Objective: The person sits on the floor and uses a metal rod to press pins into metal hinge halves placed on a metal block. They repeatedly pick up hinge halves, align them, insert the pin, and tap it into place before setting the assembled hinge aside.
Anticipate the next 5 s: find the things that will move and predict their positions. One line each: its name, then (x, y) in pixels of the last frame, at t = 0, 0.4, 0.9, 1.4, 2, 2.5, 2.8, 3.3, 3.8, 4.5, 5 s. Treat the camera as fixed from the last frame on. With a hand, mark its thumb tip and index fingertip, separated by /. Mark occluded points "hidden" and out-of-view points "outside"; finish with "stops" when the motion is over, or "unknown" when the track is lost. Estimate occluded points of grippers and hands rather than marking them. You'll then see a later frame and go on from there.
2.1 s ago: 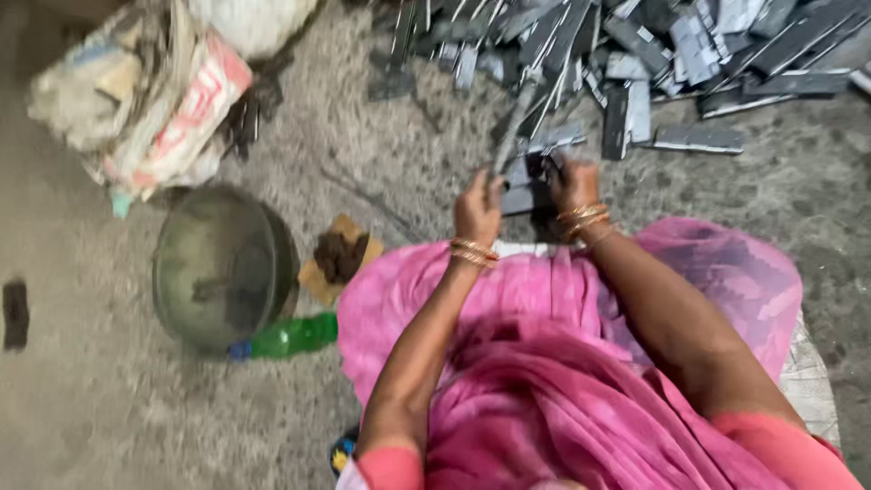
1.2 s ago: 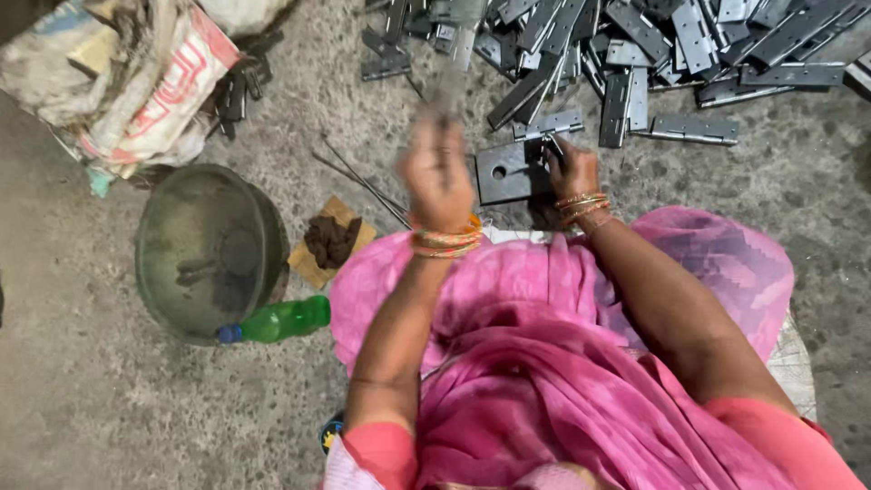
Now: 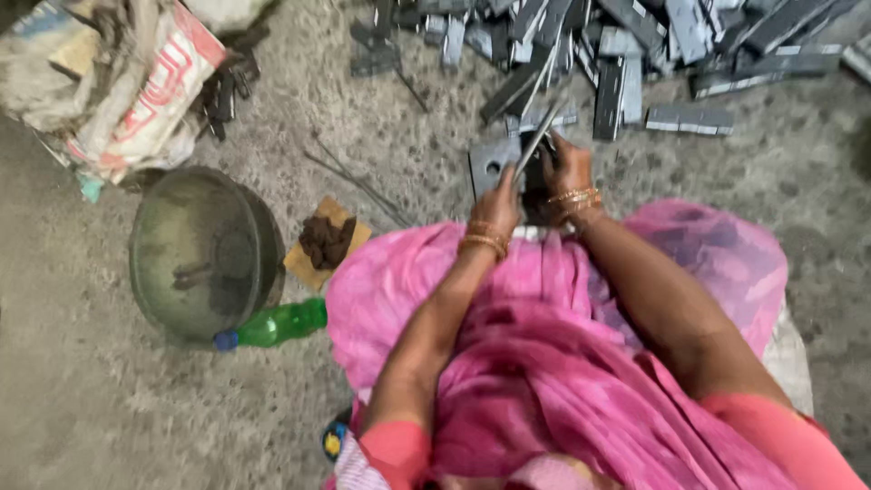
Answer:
metal rod with bolt head: (533, 143) (452, 48) (532, 146) (93, 199) (455, 71) (534, 150) (450, 81) (519, 151) (402, 81) (466, 176) (467, 180)
steel hinge: (539, 147) (535, 144) (538, 149) (533, 147) (538, 146) (543, 150) (535, 152) (535, 153) (533, 151) (554, 140) (564, 128)
left hand: (517, 185)/(514, 160) (455, 105)/(443, 72) (515, 189)/(513, 164) (316, 198)/(327, 176) (451, 110)/(453, 100) (521, 188)/(519, 175) (450, 117)/(455, 117) (507, 185)/(501, 171) (448, 166)/(434, 140) (468, 184)/(477, 196) (476, 191)/(482, 203)
right hand: (536, 139)/(539, 118) (535, 138)/(536, 114) (530, 139)/(532, 122) (532, 140)/(535, 116) (539, 131)/(543, 112) (534, 138)/(538, 120) (534, 138)/(536, 119) (535, 145)/(531, 124) (535, 144)/(534, 122) (560, 119)/(569, 111) (564, 116)/(576, 93)

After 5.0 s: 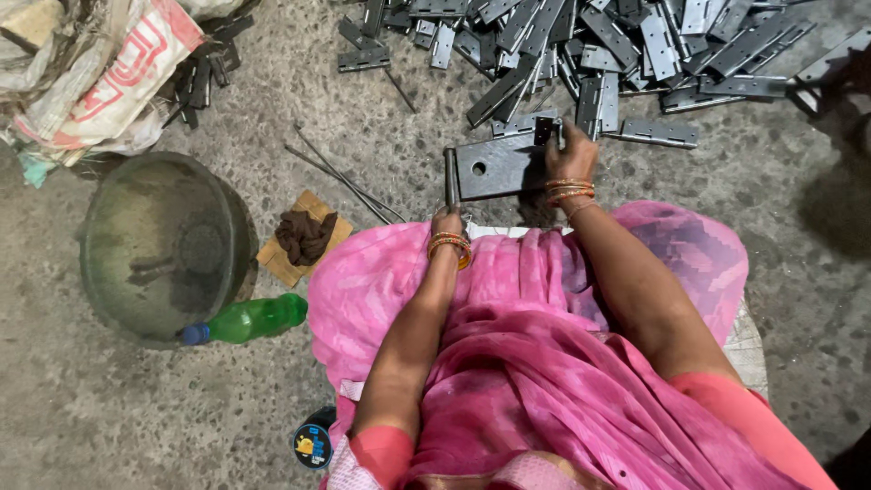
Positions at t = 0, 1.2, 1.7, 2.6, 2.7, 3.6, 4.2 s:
metal rod with bolt head: (450, 181) (449, 182) (450, 185) (475, 168) (499, 187) (420, 130) (486, 167)
steel hinge: (547, 133) (519, 163) (509, 162) (517, 166) (517, 166) (542, 159) (545, 157)
left hand: (458, 192)/(464, 204) (459, 188)/(463, 199) (461, 198)/(466, 213) (507, 165)/(492, 159) (503, 205)/(489, 208) (442, 164)/(447, 162) (476, 187)/(466, 197)
right hand: (547, 123)/(559, 103) (547, 150)/(536, 114) (509, 172)/(509, 148) (624, 78)/(636, 63) (615, 82)/(632, 64) (550, 161)/(569, 153) (551, 166)/(570, 163)

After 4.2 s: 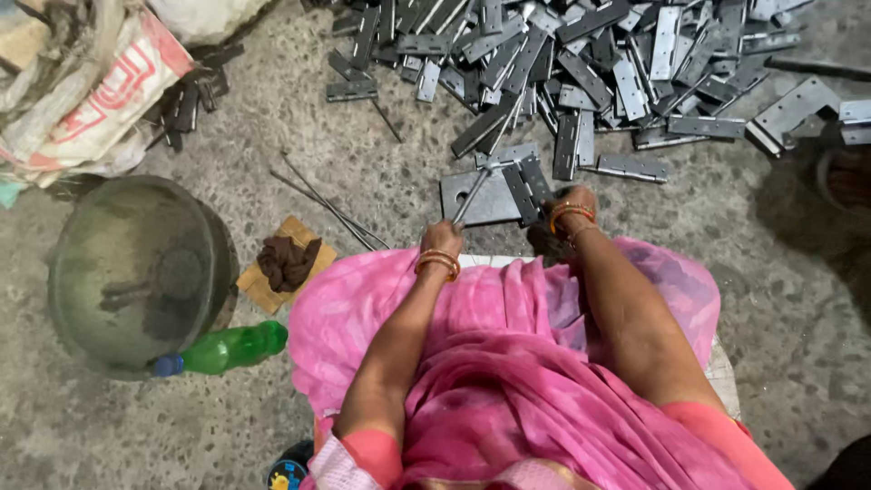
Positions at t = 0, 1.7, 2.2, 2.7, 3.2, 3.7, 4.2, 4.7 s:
metal rod with bolt head: (471, 197) hidden hidden hidden hidden (383, 209) stops
steel hinge: (528, 189) outside hidden hidden hidden hidden hidden hidden
right hand: (534, 198)/(552, 195) outside outside (749, 352)/(751, 327) (692, 347)/(693, 323) (690, 326)/(688, 306) (683, 318)/(676, 296) (703, 322)/(697, 308)

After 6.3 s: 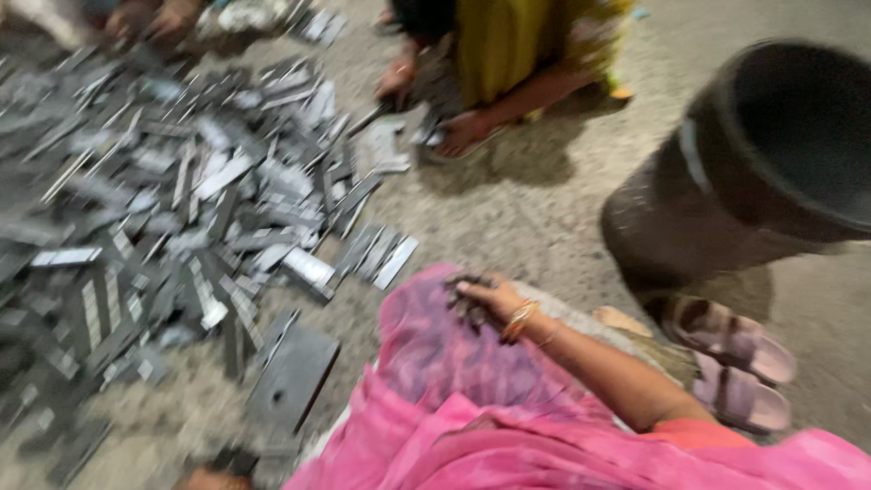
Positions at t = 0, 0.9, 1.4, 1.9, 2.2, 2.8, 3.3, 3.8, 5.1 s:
metal rod with bolt head: (209, 478) (209, 478) (209, 478) (209, 478) (209, 478) (209, 478) (179, 484) (142, 428) (48, 394)
steel hinge: hidden (209, 419) (209, 417) (261, 388) (284, 364) (290, 343) stops
left hand: (222, 464)/(212, 468) (196, 415)/(190, 412) (200, 414)/(189, 411) (284, 370)/(278, 364) (299, 367)/(286, 367) (253, 447)/(238, 466) (243, 448)/(256, 455) (223, 422)/(231, 428) (177, 379)/(161, 368)
right hand: (462, 286)/(449, 284) (484, 268)/(476, 271) (486, 265)/(476, 265) (366, 298)/(347, 265) (305, 354)/(287, 346) (291, 339)/(284, 326) stops

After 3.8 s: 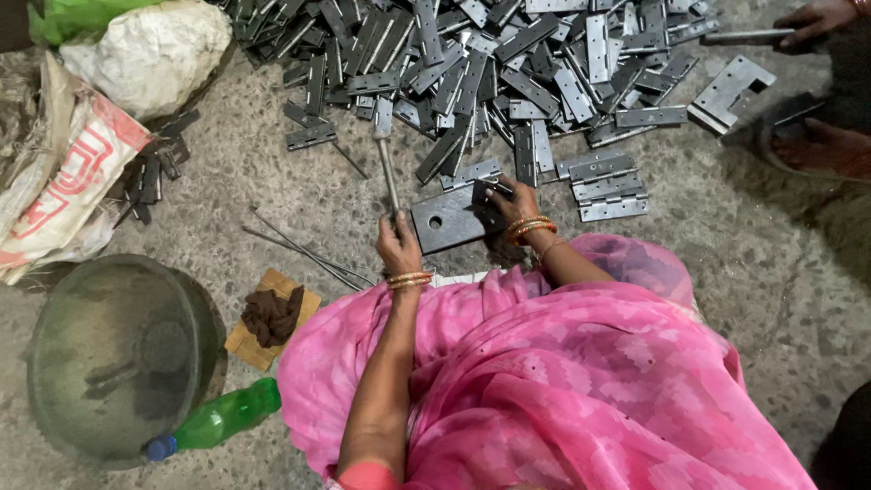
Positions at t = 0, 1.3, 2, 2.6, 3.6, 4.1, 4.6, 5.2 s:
metal rod with bolt head: (389, 177) (418, 113) (450, 180) (465, 202) (426, 253) (419, 247) (421, 240) (430, 225)
steel hinge: (493, 193) (487, 195) (486, 198) (489, 201) (686, 214) hidden hidden hidden
left hand: (401, 208)/(401, 216) (418, 157)/(414, 138) (445, 211)/(436, 195) (457, 237)/(450, 217) (421, 240)/(414, 239) (431, 234)/(422, 234) (429, 237)/(423, 239) (429, 245)/(426, 243)
right hand: (480, 189)/(484, 174) (479, 192)/(486, 174) (473, 197)/(476, 176) (480, 202)/(485, 180) (716, 219)/(718, 203) unknown

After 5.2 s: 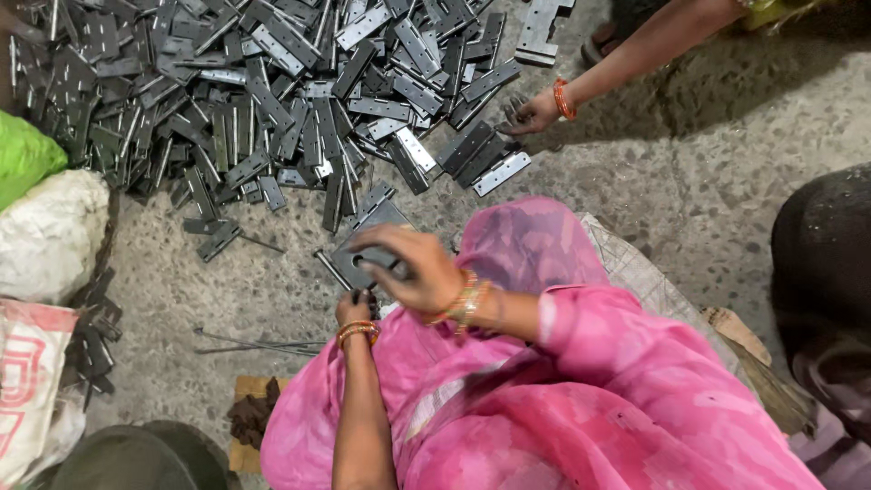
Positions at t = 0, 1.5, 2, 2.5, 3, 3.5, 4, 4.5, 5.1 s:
steel hinge: (480, 158) (480, 158) (480, 158) (477, 165) (481, 169) (454, 193) (429, 226) (396, 228) (404, 227)
left hand: (366, 282)/(364, 281) (450, 189)/(446, 165) (455, 200)/(438, 176) (468, 194)/(447, 184) (464, 187)/(463, 188) (427, 212)/(429, 205) (341, 240)/(350, 229) (391, 217)/(385, 214) (401, 240)/(394, 240)
right hand: (369, 264)/(358, 242) (347, 244)/(345, 230) (346, 226)/(346, 214) (342, 230)/(339, 220) (341, 229)/(339, 219) (341, 232)/(338, 222) (347, 234)/(344, 222) (397, 189)/(397, 180) (444, 141)/(445, 134)

